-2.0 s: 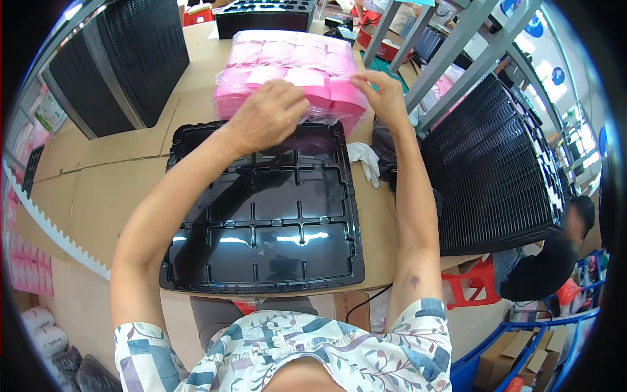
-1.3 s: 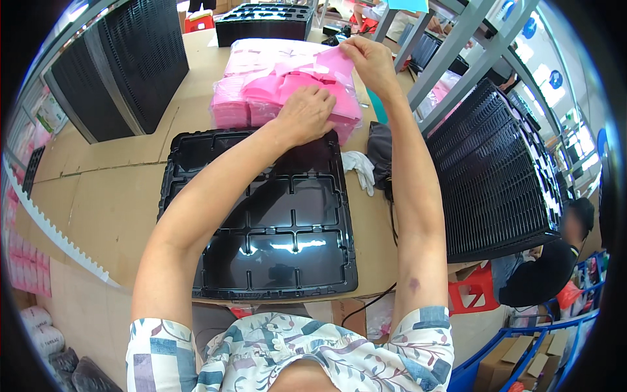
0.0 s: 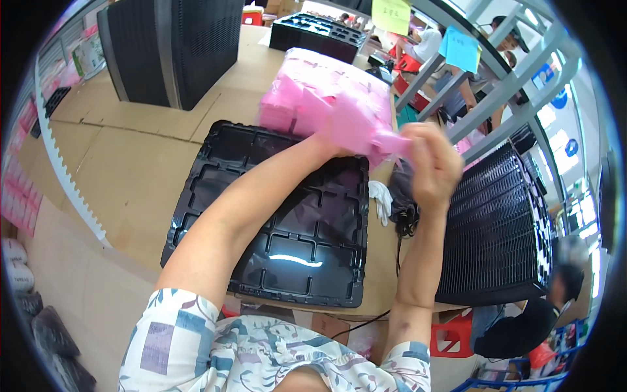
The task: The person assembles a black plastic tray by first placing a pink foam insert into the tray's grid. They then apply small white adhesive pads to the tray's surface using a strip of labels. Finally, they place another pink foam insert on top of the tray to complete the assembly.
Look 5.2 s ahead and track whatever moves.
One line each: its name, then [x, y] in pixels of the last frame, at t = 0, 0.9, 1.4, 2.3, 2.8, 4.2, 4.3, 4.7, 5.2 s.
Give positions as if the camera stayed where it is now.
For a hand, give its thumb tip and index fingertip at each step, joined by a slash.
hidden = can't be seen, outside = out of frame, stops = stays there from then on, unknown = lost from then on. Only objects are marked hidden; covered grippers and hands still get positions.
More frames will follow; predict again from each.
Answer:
pink foam insert sheet: [345, 122] [331, 158] [168, 206] [134, 267] [145, 250] [107, 298] [107, 300] [105, 309] [100, 319]
left hand: [378, 142]/[379, 121] [301, 129]/[315, 112] [229, 297]/[237, 250] [125, 281]/[136, 253] [89, 256]/[110, 235] [76, 319]/[76, 287] [77, 320]/[74, 291] [76, 328]/[76, 297] [77, 347]/[72, 314]
right hand: [409, 137]/[406, 134] [422, 102]/[416, 87] [154, 128]/[147, 67] [188, 310]/[169, 311] [220, 296]/[209, 278] [123, 271]/[117, 281] [119, 279]/[116, 284] [114, 287]/[115, 295] [100, 285]/[102, 303]

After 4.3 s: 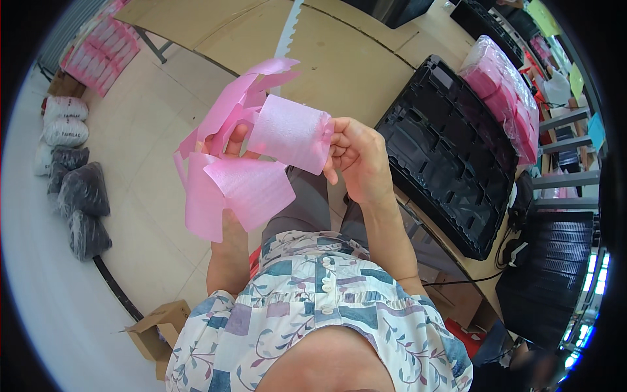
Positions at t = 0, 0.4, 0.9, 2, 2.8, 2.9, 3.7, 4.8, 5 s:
pink foam insert sheet: [250, 147] [231, 157] [206, 169] [210, 157] [243, 173] [242, 173] [317, 184] [405, 144] [416, 131]
left hand: [203, 148]/[214, 115] [187, 159]/[205, 126] [166, 187]/[177, 146] [211, 172]/[224, 161] [250, 164]/[244, 155] [254, 165]/[247, 154] [290, 286]/[320, 217] [363, 188]/[417, 129] [423, 179]/[467, 131]
right hand: [343, 124]/[321, 129] [316, 130]/[303, 139] [291, 119]/[266, 143] [235, 159]/[241, 157] [291, 183]/[291, 190] [295, 184]/[293, 191] [389, 162]/[336, 129] [470, 100]/[455, 84] [471, 114]/[426, 102]

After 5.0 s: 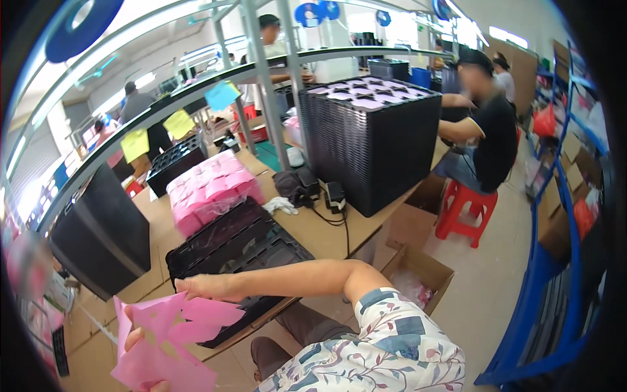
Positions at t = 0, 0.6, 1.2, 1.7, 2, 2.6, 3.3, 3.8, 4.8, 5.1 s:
pink foam insert sheet: [168, 335] [241, 302] [200, 292] [141, 286] [158, 311] [148, 313] [154, 319] [148, 325] [114, 348] [114, 351]
left hand: [169, 357]/[161, 315] [235, 339]/[237, 298] [163, 340]/[156, 314] [145, 330]/[126, 312] [141, 352]/[126, 341] [174, 335]/[163, 328] [184, 326]/[168, 319] [167, 329]/[151, 326] [115, 340]/[104, 343] [120, 348]/[113, 347]
right hand: [173, 284]/[173, 303] [244, 290]/[224, 299] [203, 245]/[209, 249] [131, 233]/[135, 231] [149, 268]/[157, 256] [156, 274]/[155, 250] [174, 305]/[157, 286] [163, 308]/[153, 301] [184, 313]/[172, 312] [191, 320]/[180, 321]

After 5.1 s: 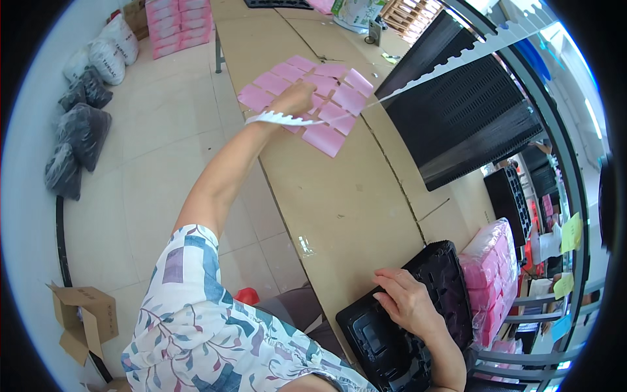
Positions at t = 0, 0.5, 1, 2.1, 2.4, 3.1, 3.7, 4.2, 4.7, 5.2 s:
pink foam insert sheet: [309, 100] [298, 91] [307, 101] stops
long white label strip: [382, 98] [382, 98] [382, 98] [382, 98] [382, 98] [330, 260] [381, 304] [373, 299] [381, 296] [367, 293]
small white adhesive pad: hidden hidden hidden hidden hidden hidden hidden hidden [367, 332] [394, 341]
left hand: [314, 110]/[313, 96] [336, 134]/[331, 111] [336, 183]/[341, 158] [342, 285]/[350, 257] [281, 147]/[286, 127] [335, 295]/[340, 288] [349, 340]/[385, 292] [355, 324]/[363, 316] [366, 333]/[366, 331] [340, 326]/[343, 327]
right hand: [379, 296]/[380, 281] [373, 349]/[377, 338] [371, 386]/[378, 380] outside outside [342, 348]/[362, 328] [344, 355]/[337, 348] [362, 351]/[372, 343] [364, 342]/[371, 341] [400, 343]/[399, 342]

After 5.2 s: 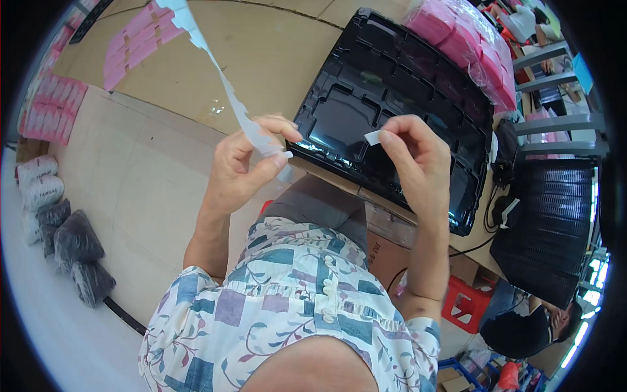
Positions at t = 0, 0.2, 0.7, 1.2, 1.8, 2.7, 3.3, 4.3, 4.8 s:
long white label strip: [230, 93] [278, 78] [292, 80] [298, 82] [309, 83] [306, 79] [307, 81] [296, 79] [331, 57]
small white adhesive pad: [373, 137] [345, 135] [336, 131] [336, 129] [342, 131] [341, 130] [348, 126] hidden hidden
small white adhesive pad: hidden hidden hidden hidden hidden hidden hidden [336, 141] [402, 47]
left hand: [282, 158]/[286, 157] [295, 160]/[306, 157] [301, 156]/[310, 149] [301, 153]/[311, 150] [302, 157]/[312, 156] [302, 154]/[314, 155] [302, 156]/[314, 154] [336, 119]/[334, 125] [352, 131]/[345, 134]
right hand: [382, 135]/[381, 136] [359, 127]/[361, 127] [343, 123]/[350, 123] [349, 120]/[352, 116] [354, 121]/[357, 121] [355, 120]/[357, 119] [364, 122]/[367, 123] [349, 139]/[355, 141] [412, 44]/[413, 46]

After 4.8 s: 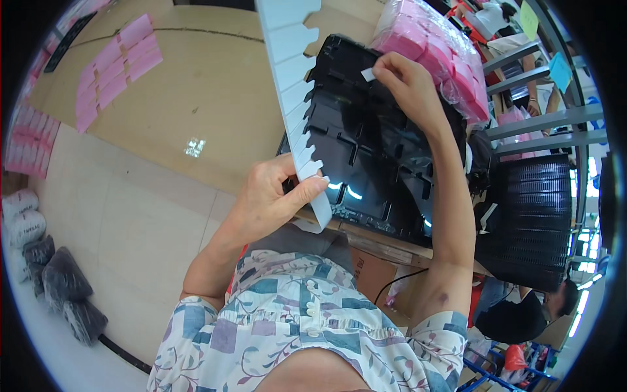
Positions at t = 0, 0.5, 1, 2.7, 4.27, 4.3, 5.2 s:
long white label strip: [294, 98] [241, 81] [254, 83] [155, 155] [266, 119] [267, 120] [229, 138]
small white adhesive pad: [368, 74] [351, 59] [358, 49] [384, 87] hidden hidden hidden
left hand: [319, 178]/[313, 179] [316, 195]/[312, 192] [319, 196]/[314, 193] [309, 172]/[309, 171] [349, 196]/[346, 203] [349, 197]/[345, 203] [344, 200]/[338, 207]
right hand: [379, 71]/[380, 71] [355, 50]/[359, 49] [366, 46]/[368, 47] [386, 80]/[382, 86] [454, 121]/[456, 122] [452, 118]/[455, 120] [443, 117]/[446, 116]

